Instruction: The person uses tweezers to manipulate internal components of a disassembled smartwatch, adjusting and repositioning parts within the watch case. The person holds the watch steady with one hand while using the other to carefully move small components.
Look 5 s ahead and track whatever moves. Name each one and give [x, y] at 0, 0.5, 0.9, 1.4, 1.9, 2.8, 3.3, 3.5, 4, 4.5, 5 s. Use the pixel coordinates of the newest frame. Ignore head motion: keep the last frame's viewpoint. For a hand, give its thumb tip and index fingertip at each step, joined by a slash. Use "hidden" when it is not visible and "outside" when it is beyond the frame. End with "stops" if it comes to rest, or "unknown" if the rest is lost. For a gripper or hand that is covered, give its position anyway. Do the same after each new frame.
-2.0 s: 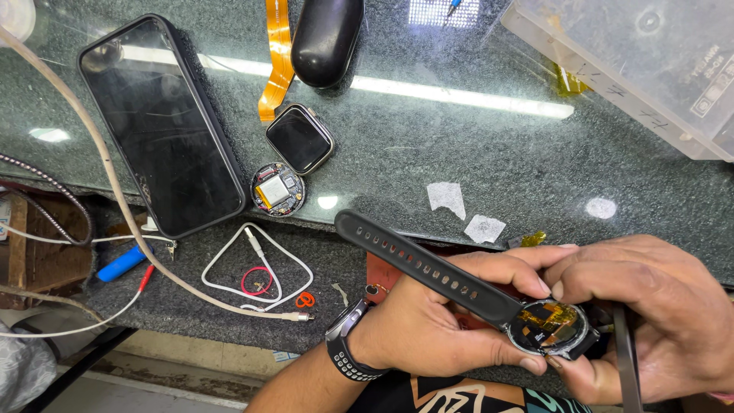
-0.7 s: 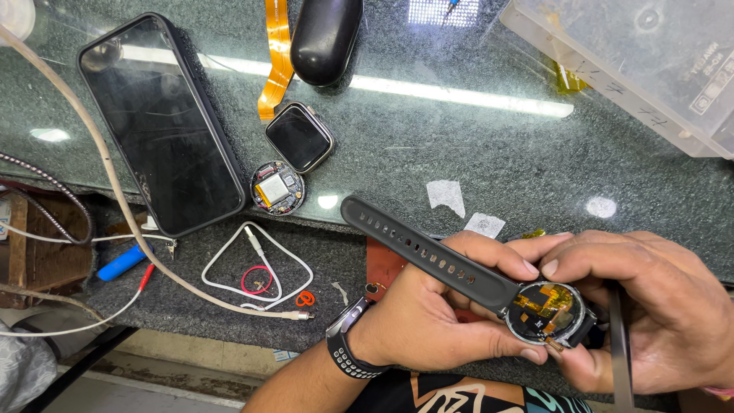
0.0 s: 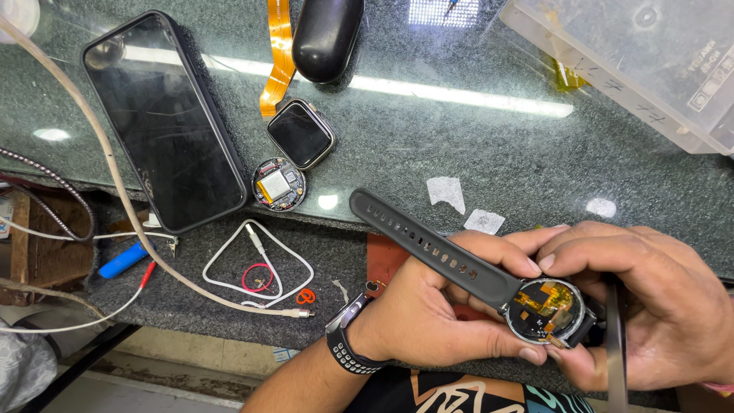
round smartwatch with black strap: [544, 311] [541, 310] [540, 308] [539, 304] [537, 304] [536, 285] [530, 279] [527, 284] [524, 279] stops
metal tweezers: [616, 338] [616, 338] [616, 338] [612, 337] [610, 338] [622, 339] [619, 329] [620, 323] [673, 274] [647, 247] [640, 234]
left hand: [521, 350]/[517, 278] [519, 346]/[508, 271] [521, 344]/[507, 277] [521, 342]/[508, 276] [517, 344]/[507, 283] [520, 327]/[523, 259] [519, 324]/[513, 256] [521, 329]/[510, 262] [517, 323]/[510, 256] [521, 324]/[520, 256] [527, 324]/[519, 262]
right hand: [549, 347]/[551, 259] [547, 343]/[546, 260] [550, 346]/[546, 260] [548, 343]/[543, 258] [546, 342]/[542, 258] [545, 321]/[558, 237] [552, 319]/[552, 243] [550, 325]/[559, 254] [717, 242]/[696, 246] [620, 270]/[624, 242] [602, 262]/[605, 234]

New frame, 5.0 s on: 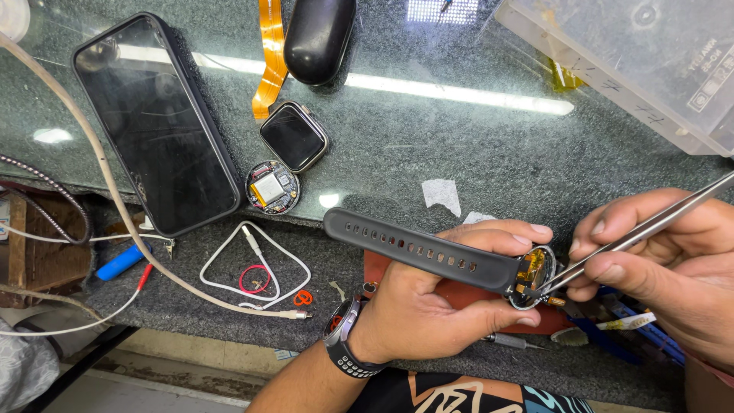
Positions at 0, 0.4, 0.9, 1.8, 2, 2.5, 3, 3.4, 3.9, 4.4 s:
metal tweezers: [642, 232] [640, 228] [641, 230] [645, 228] [648, 231] [643, 221] [644, 202] [649, 196] [668, 238] [650, 219]
right hand: [603, 260]/[606, 232] [596, 258]/[601, 231] [597, 260]/[602, 237] [609, 251]/[606, 225] [615, 254]/[606, 223] [596, 254]/[590, 228] [589, 241]/[586, 219] [595, 234]/[590, 214] [618, 262]/[609, 243] [598, 247]/[590, 226]

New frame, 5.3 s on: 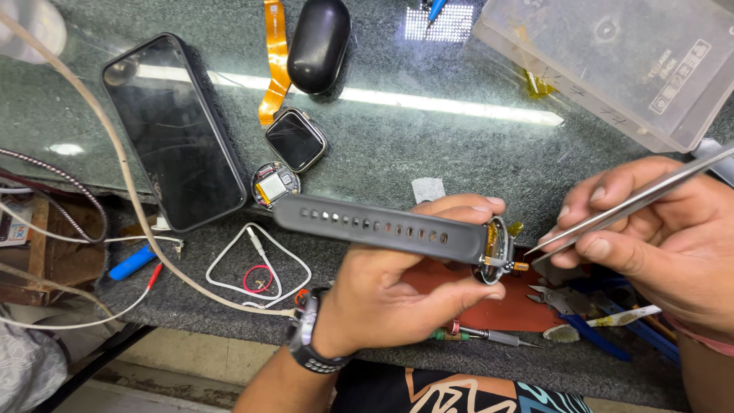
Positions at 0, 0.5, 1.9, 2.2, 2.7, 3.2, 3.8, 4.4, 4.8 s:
round smartwatch with black strap: [492, 249] [484, 243] [505, 125] [426, 173] [417, 288] [500, 290] [519, 304] [487, 302] [495, 303]
metal tweezers: [634, 204] [715, 261] outside outside outside outside [626, 345] [596, 318] [550, 289]
left hand: [497, 300]/[480, 225] [482, 288]/[472, 200] [493, 184]/[520, 70] [413, 238]/[397, 108] [396, 343]/[433, 239] [489, 333]/[503, 251] [492, 330]/[525, 259] [486, 303]/[510, 272] [496, 305]/[517, 273]
right hand: [592, 237]/[599, 203] [637, 258]/[692, 227] [708, 185]/outside [717, 188]/outside [691, 217]/[724, 211] [594, 369]/[563, 288] [547, 404]/[534, 365] [596, 326]/[590, 299] [580, 327]/[587, 298]

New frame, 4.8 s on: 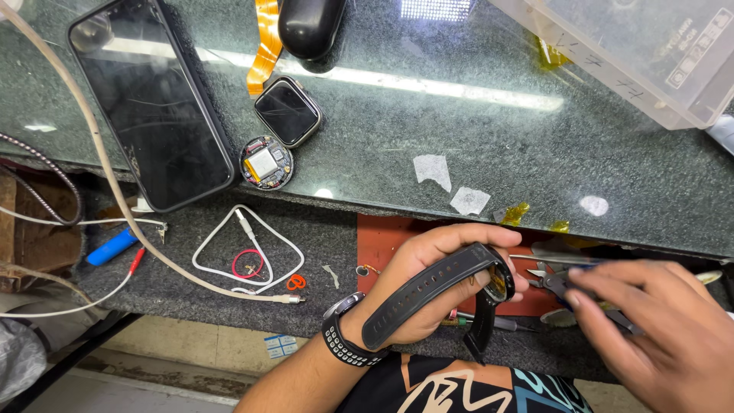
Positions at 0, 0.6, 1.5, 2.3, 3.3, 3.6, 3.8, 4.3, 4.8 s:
metal tweezers: [571, 260] [571, 260] [571, 260] [571, 260] [571, 260] [571, 260] [571, 260] [549, 264] [655, 321]
left hand: [494, 277]/[515, 245] [491, 280]/[511, 250] [488, 291]/[505, 239] [488, 281]/[513, 239] [485, 281]/[505, 242] [482, 275]/[509, 238] stops
right hand: [575, 302]/[583, 271] [525, 299]/[530, 278] [525, 283]/[534, 269] [521, 288]/[525, 267] [530, 289]/[545, 267] [563, 287]/[576, 258] [567, 306]/[576, 275] [553, 274]/[556, 251] [637, 314]/[653, 271]

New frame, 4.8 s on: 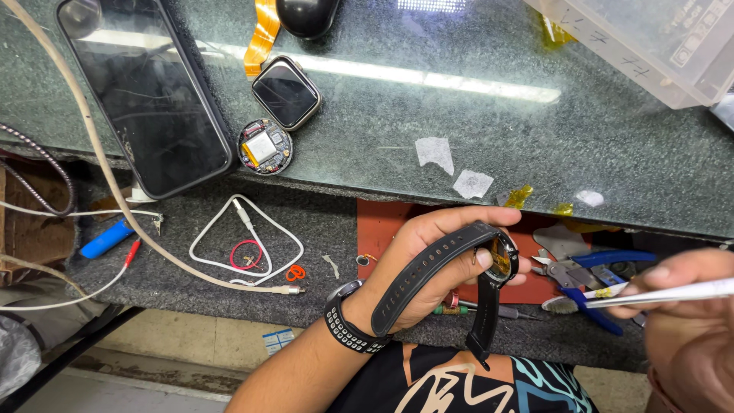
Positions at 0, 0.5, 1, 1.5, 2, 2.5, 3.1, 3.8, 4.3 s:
metal tweezers: [671, 295] [625, 287] [613, 287] [611, 294] [610, 293] [604, 307] [595, 329] [614, 334] [592, 361]
right hand: [646, 295]/[661, 251] [598, 276]/[671, 259] [592, 277]/[667, 266] [594, 279]/[668, 267] [590, 279]/[660, 265] [588, 295]/[623, 279] [585, 301]/[622, 265] [591, 309]/[596, 274] [570, 316]/[619, 309]

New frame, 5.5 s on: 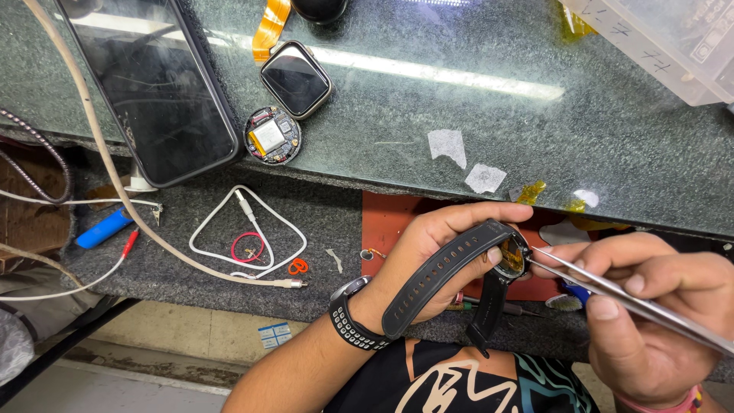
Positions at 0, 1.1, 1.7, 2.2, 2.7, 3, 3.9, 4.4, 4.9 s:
metal tweezers: [637, 305] [640, 309] [637, 303] [636, 299] [633, 298] [633, 294] [636, 296] [631, 357] [594, 358]
right hand: [604, 286]/[644, 270] [609, 288]/[650, 275] [607, 285]/[645, 272] [609, 285]/[645, 268] [604, 284]/[641, 268] [607, 283]/[638, 267] [618, 290]/[648, 276] [600, 304]/[586, 281] [550, 290]/[549, 258]

